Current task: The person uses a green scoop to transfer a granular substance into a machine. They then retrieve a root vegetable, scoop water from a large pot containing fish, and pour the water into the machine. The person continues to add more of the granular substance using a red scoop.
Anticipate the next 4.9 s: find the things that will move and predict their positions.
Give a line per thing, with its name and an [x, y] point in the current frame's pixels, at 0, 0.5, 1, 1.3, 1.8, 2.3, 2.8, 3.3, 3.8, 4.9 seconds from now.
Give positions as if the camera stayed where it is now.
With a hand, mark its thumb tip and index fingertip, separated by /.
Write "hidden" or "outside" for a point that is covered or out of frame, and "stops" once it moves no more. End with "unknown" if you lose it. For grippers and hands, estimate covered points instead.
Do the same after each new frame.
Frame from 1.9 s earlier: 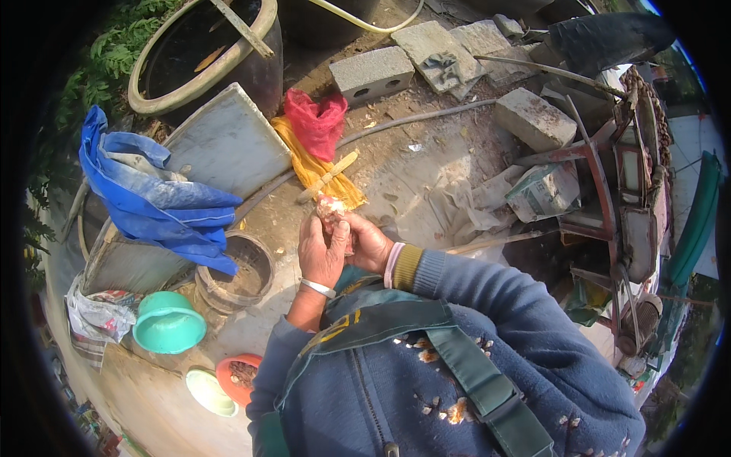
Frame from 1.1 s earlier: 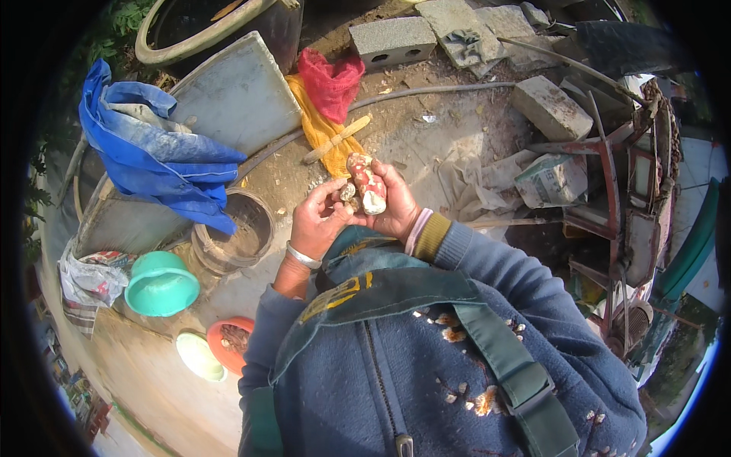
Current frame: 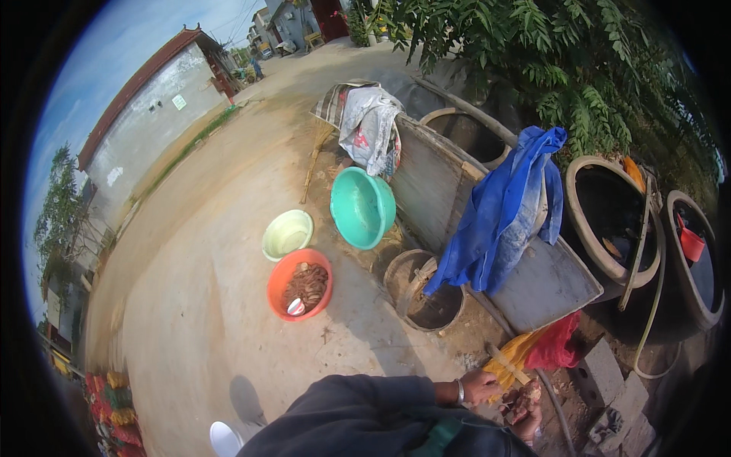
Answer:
sweet potato piece: [524, 403] [528, 453] hidden hidden hidden hidden hidden hidden hidden hidden
long wooden slat: [640, 242] [640, 242] [640, 242] [640, 242] [640, 242] [640, 242] [640, 242] [649, 256] [656, 250] [655, 235]
left hand: [501, 390]/[501, 391] [481, 360]/[477, 360] [551, 400]/[545, 400] [546, 413]/[538, 413] [618, 410]/[617, 401] [525, 391]/[521, 393] [598, 320]/[588, 307] [623, 320]/[617, 309] [653, 272]/[654, 262] [687, 260]/[687, 249]
right hand: [532, 402]/[525, 385] [537, 453]/[531, 451] unknown

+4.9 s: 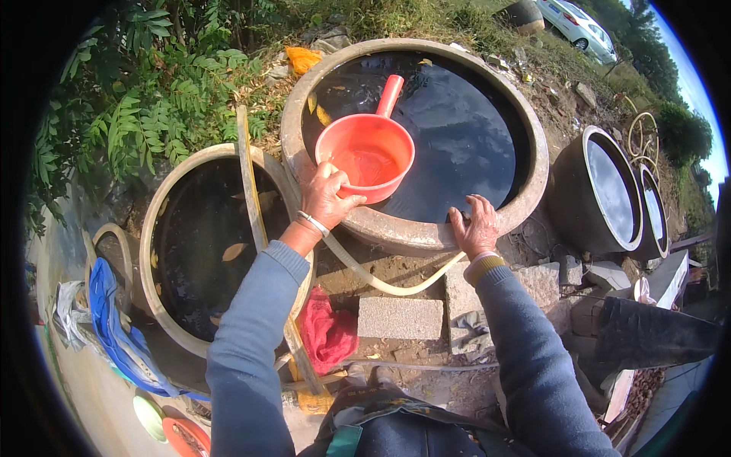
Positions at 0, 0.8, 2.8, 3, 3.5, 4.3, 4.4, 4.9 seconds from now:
red plastic water scoop: [365, 155] [303, 390] [430, 374] [424, 362] [261, 325] [214, 276] stops
left hand: [361, 201]/[344, 190] [317, 428]/[299, 425] [169, 337]/[158, 331] [180, 345]/[167, 340] [202, 322]/[192, 336] [212, 332]/[197, 346] [210, 332]/[194, 346] [209, 336]/[190, 347]
right hand: [454, 211]/[470, 198] [439, 208]/[452, 179] [456, 422]/[460, 417] [451, 413]/[457, 405] [347, 401]/[342, 373] [249, 279]/[248, 271] [246, 291]/[244, 279] [238, 287]/[242, 282]

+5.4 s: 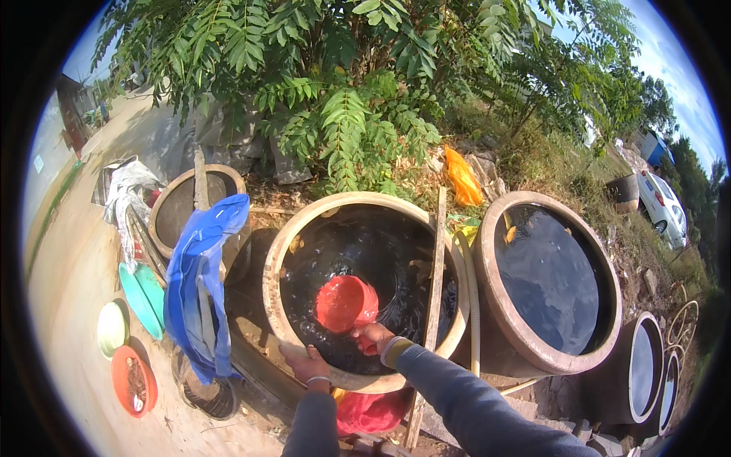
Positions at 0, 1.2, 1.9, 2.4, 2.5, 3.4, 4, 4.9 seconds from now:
red plastic water scoop: [346, 305] [358, 354] outside hidden hidden hidden hidden hidden
left hand: [310, 350]/[276, 347] [368, 435]/[355, 420] outside outside outside outside outside outside
right hand: [352, 333]/[352, 333] [418, 392]/[395, 378] outside outside outside unknown

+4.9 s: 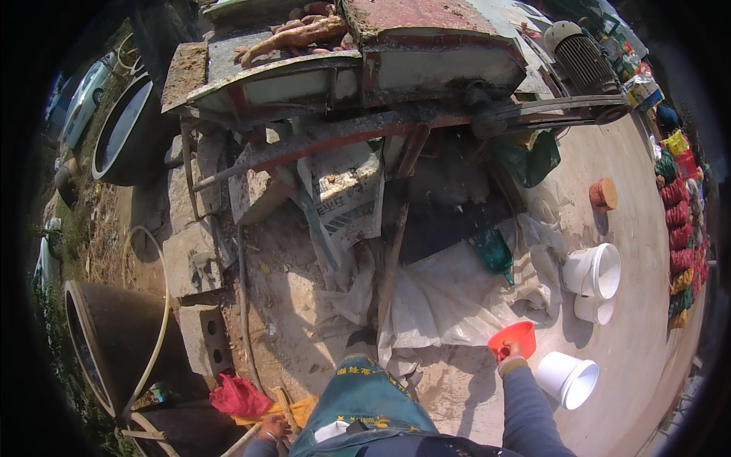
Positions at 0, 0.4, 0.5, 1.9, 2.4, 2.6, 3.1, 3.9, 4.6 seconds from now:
red plastic water scoop: [513, 340] [493, 208] [502, 242] [525, 409] [563, 342] [569, 319] [590, 281] [450, 251] [431, 249]
white plastic sheet: [457, 291] [457, 291] [457, 291] [457, 291] [457, 291] [457, 291] [457, 291] [457, 291] [500, 299]
left hand: [285, 421]/[284, 417] [278, 411]/[278, 407] [282, 413]/[282, 409] [299, 417]/[298, 412] [436, 386]/[431, 381] [497, 381]/[492, 371] [507, 325]/[501, 322] [464, 258]/[467, 264] [485, 268]/[484, 271]
right hand: [506, 340]/[507, 340] [485, 222]/[483, 226] [495, 258]/[495, 258] [517, 429]/[517, 424] [563, 369]/[559, 368] [573, 347]/[566, 344] [593, 306]/[586, 307] [527, 260]/[529, 266] [522, 260]/[522, 258]

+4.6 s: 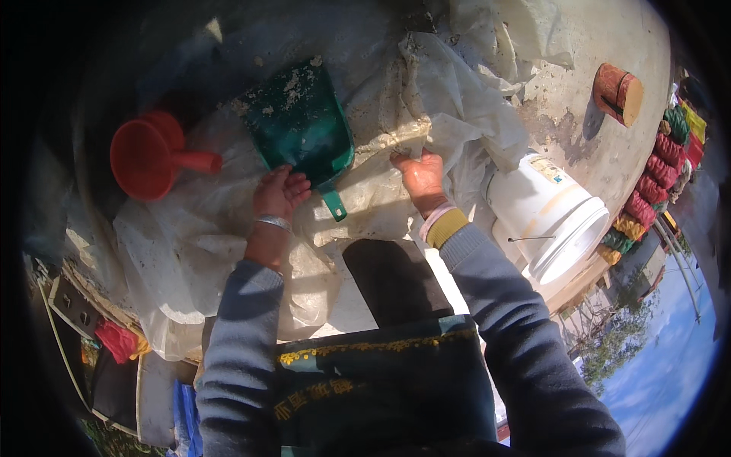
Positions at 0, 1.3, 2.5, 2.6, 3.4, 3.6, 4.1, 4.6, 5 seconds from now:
white plastic sheet: [331, 217] [336, 198] [330, 179] [329, 178] [326, 170] [326, 170] [326, 170] [328, 184] [319, 184]
black mat: [246, 51] [246, 51] [246, 51] [246, 51] [279, 40] [278, 41] [286, 39] [276, 49] [264, 52]
left hand: [283, 168]/[288, 168] [287, 148]/[306, 151] [269, 138]/[289, 133] [262, 131]/[283, 125] [226, 88]/[255, 87] [226, 87]/[255, 91] [225, 85]/[243, 79] stops
right hand: [392, 154]/[395, 147] [419, 115]/[422, 86] [323, 71]/[332, 62] [379, 65]/[385, 58] [445, 18]/[441, 14] [442, 19]/[436, 18] [439, 65]/[463, 75] [380, 164]/[370, 138] [360, 67]/[354, 64]

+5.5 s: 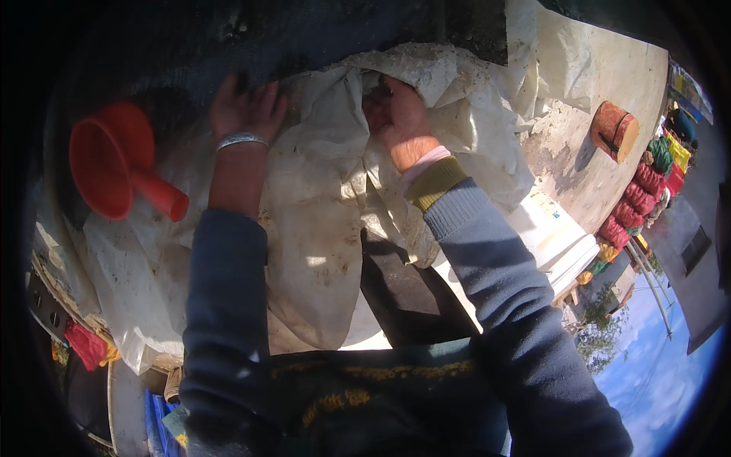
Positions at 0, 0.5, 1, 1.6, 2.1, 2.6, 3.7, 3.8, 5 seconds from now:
red plastic water scoop: [113, 160] [113, 160] [113, 160] [113, 160] [113, 160] [104, 170] [238, 86] stops
white plastic sheet: [320, 194] [324, 201] [328, 203] [266, 197] [266, 197] [266, 197] [262, 202] [265, 201] [258, 199]
black mat: [291, 32] [291, 41] [297, 42] [267, 32] [267, 32] [267, 32] [267, 32] [267, 32] [155, 113]
left hand: [232, 73]/[255, 72] [231, 80]/[252, 77] [233, 76]/[254, 78] [231, 131]/[245, 123] [287, 347]/[283, 321] [291, 332]/[277, 305] [93, 219]/[95, 222] [93, 209]/[95, 213] [83, 214]/[86, 228]
right hand: [382, 80]/[387, 72] [397, 91]/[404, 70] [399, 89]/[409, 64] [405, 218]/[415, 175] [385, 255]/[391, 209] [208, 177]/[221, 122] [142, 228]/[162, 202] [142, 222]/[164, 200] [132, 180]/[135, 165]

